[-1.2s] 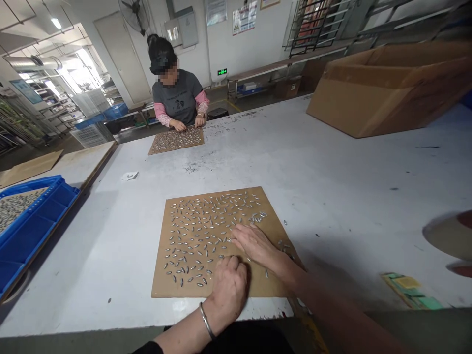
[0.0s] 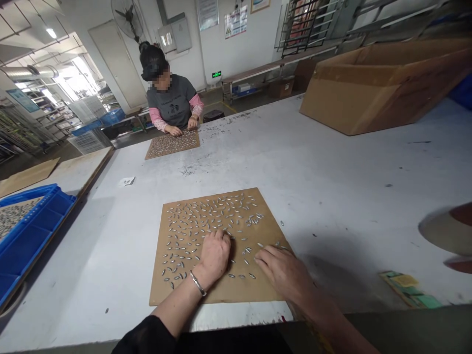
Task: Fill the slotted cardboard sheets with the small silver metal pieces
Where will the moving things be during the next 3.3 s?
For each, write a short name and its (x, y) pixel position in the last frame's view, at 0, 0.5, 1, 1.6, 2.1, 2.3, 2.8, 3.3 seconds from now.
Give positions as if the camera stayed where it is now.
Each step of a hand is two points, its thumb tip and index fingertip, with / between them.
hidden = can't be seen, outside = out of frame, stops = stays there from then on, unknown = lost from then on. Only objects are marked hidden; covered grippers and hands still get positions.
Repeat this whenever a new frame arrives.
small silver metal pieces: (264, 250) (253, 250) (265, 250) (281, 250) (270, 254) (264, 252) (265, 251) hidden
left hand: (221, 246)/(227, 245) (227, 247)/(230, 251) (241, 251)/(241, 254) (213, 243)/(218, 250) (219, 267)/(224, 272) (228, 274)/(235, 279) (234, 274)/(240, 279) (236, 273)/(242, 274)
right hand: (260, 255)/(261, 265) (260, 248)/(258, 255) (258, 238)/(257, 247) (243, 240)/(243, 247) (274, 254)/(274, 263) (268, 254)/(267, 264) (267, 253)/(265, 259) (254, 229)/(254, 236)

